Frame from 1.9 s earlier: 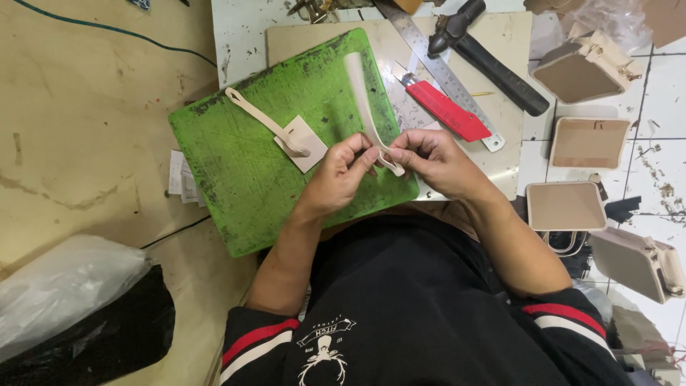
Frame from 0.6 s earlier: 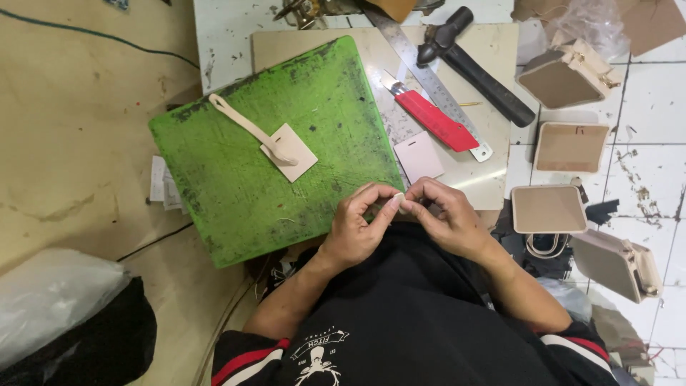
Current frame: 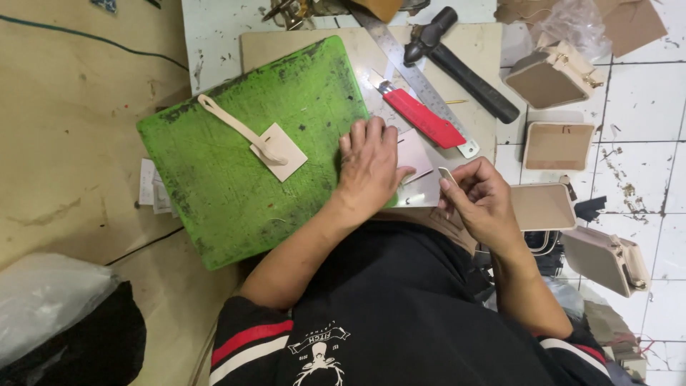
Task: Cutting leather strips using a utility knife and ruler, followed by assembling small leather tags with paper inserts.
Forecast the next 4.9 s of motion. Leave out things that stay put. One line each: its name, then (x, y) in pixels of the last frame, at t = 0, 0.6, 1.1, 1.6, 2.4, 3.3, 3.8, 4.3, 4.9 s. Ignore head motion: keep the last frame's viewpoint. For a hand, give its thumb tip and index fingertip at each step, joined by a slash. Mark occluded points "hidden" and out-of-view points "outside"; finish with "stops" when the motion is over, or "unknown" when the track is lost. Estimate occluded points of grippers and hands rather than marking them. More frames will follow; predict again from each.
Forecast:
beige leather strap: (447, 178) (441, 178) (390, 175) (364, 174) (396, 173) (379, 176) (390, 193) (386, 195) (380, 202)
beige leather tag: (279, 152) (279, 152) (281, 156) (334, 161) (378, 153) (372, 170) (370, 182) (363, 178) (357, 173)
pale pink slotted tag: (413, 155) (382, 153) (382, 140) stops
left hand: (409, 171)/(392, 139) (379, 155)/(366, 133) (289, 173)/(257, 146) (325, 167)/(323, 152) (370, 176)/(376, 167) (365, 172)/(372, 166) (368, 179)/(366, 178) (368, 182)/(362, 178) (352, 176)/(352, 179)
right hand: (446, 182)/(451, 177) (432, 176)/(439, 170) (400, 179)/(400, 174) (369, 179)/(371, 172) (379, 166)/(383, 155) (382, 172)/(378, 165) (371, 172)/(370, 169) (374, 175)/(371, 180) (375, 184)/(372, 182)

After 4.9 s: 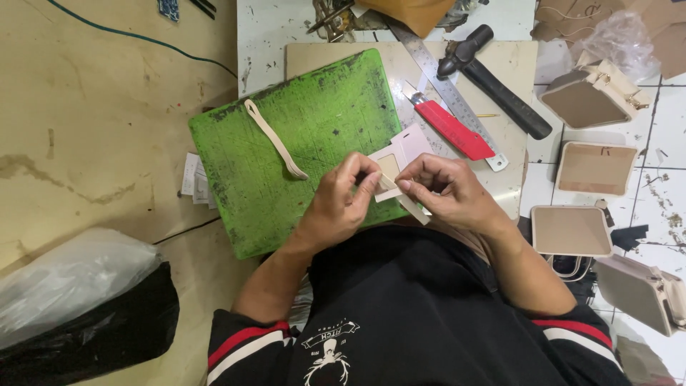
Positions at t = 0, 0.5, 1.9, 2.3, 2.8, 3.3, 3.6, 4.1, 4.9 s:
beige leather strap: (407, 202) (405, 190) (402, 168) (399, 172) (399, 177) (394, 180) (381, 172) (403, 165) (408, 149)
beige leather tag: (387, 173) (395, 178) (399, 182) (396, 183) (393, 190) (393, 190) (378, 190) (391, 189) (390, 200)
left hand: (382, 175)/(381, 178) (378, 164)/(377, 160) (391, 171)/(405, 163) (390, 171)/(400, 163) (391, 174)/(403, 172) (379, 161)/(385, 169) (373, 156)/(381, 161) (385, 189)/(389, 183) (386, 175)/(395, 181)
right hand: (403, 185)/(400, 183) (412, 179)/(402, 152) (413, 165)/(402, 160) (409, 167)/(402, 166) (407, 171)/(401, 176) (404, 178)/(393, 175) (404, 186)/(394, 185) (395, 171)/(393, 176) (395, 153)/(398, 151)

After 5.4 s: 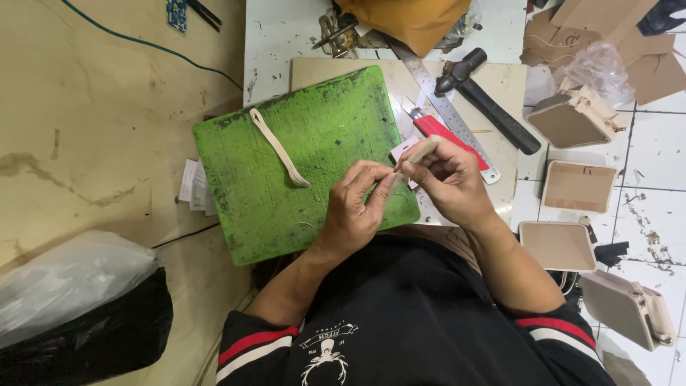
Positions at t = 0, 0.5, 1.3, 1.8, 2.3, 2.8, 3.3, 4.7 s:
beige leather strap: (416, 157) (417, 154) (416, 166) (427, 165) (422, 178) (418, 212) (403, 197) (430, 159)
beige leather tag: (390, 188) (396, 204) (395, 216) (382, 198) (368, 190) (376, 179) (385, 182) (384, 199)
left hand: (390, 174)/(395, 174) (405, 181)/(405, 177) (386, 177)/(386, 173) (387, 201)/(392, 174) (378, 188)/(380, 178) (381, 198)/(383, 172) (390, 202)/(386, 200) (394, 198)/(398, 176)
right hand: (397, 164)/(402, 160) (401, 161)/(402, 154) (396, 169)/(391, 168) (403, 163)/(401, 166) (396, 173)/(397, 169) (398, 210)/(394, 205) (422, 201)/(411, 201) (422, 166)/(431, 142)

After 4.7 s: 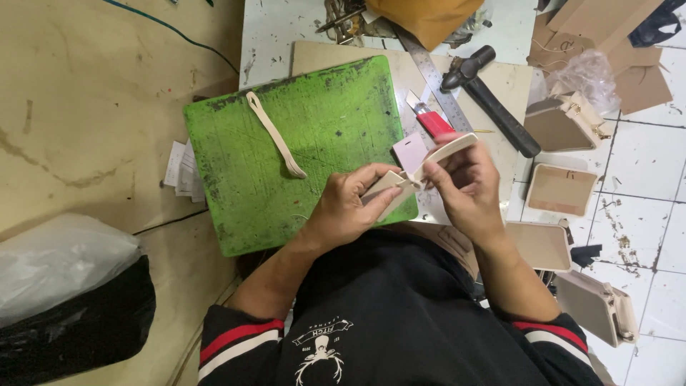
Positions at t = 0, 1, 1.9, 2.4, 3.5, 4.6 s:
beige leather strap: (437, 155) (409, 188) (407, 191) (415, 159) (407, 131) (422, 179)
beige leather tag: (388, 194) (383, 189) (384, 200) (386, 194) (385, 185) (404, 190)
left hand: (398, 194)/(403, 172) (396, 194)/(402, 174) (389, 193)/(408, 170) (402, 207)/(412, 167) (396, 186)/(394, 164) (392, 196)/(403, 184)
right hand: (429, 163)/(439, 138) (398, 191)/(406, 184) (410, 186)/(409, 196) (404, 171)/(421, 155) (412, 189)/(410, 177) (410, 206)/(413, 205)

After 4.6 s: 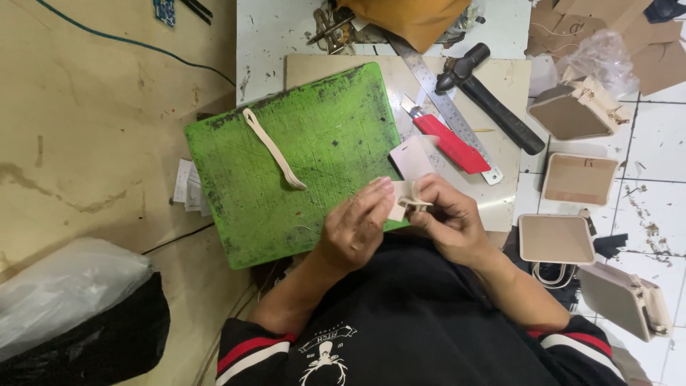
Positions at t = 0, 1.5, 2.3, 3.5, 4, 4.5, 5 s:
beige leather strap: (418, 188) (428, 166) (436, 169) (425, 167) (428, 165) (433, 147) (447, 143)
beige leather tag: (399, 200) (421, 201) (427, 222) (420, 211) (421, 207) (423, 196) (419, 212)
left hand: (386, 208)/(396, 196) (416, 228)/(424, 180) (433, 198)/(443, 199) (425, 199)/(424, 175) (421, 200)/(418, 185) (422, 198)/(428, 192) (422, 202)/(429, 189)
right hand: (407, 215)/(411, 214) (422, 159)/(435, 164) (429, 149)/(430, 148) (432, 179)/(444, 152) (437, 181)/(434, 188) (450, 179)/(431, 182) (422, 171)/(437, 189)

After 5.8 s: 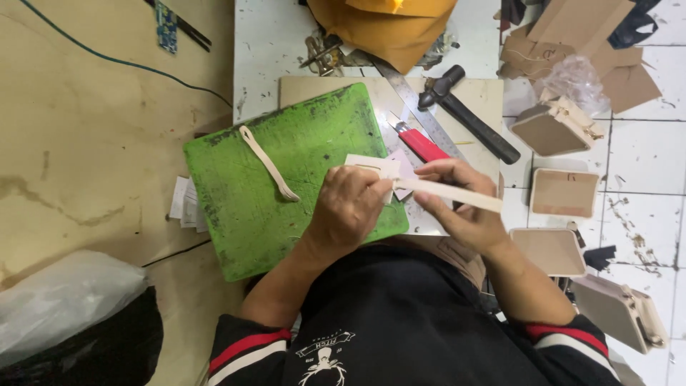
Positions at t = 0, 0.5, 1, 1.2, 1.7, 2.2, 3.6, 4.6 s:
beige leather strap: (445, 192) (439, 183) (437, 154) (422, 150) (421, 159) (413, 154) (391, 168) (378, 159)
beige leather tag: (372, 172) (381, 195) (391, 206) (395, 211) (398, 203) (396, 210) (403, 212) (395, 203)
left hand: (387, 187)/(385, 186) (392, 204)/(394, 184) (394, 201)/(397, 196) (394, 202)/(394, 193) (395, 190)/(398, 189) (400, 196)/(397, 183) (398, 188)/(396, 182) (383, 174)/(383, 180)
right hand: (415, 194)/(417, 170) (413, 190)/(410, 187) (413, 173)/(411, 176) (407, 168)/(408, 180) (397, 179)/(409, 190) (398, 168)/(410, 185) (402, 193)/(400, 188) (400, 197)/(398, 177)

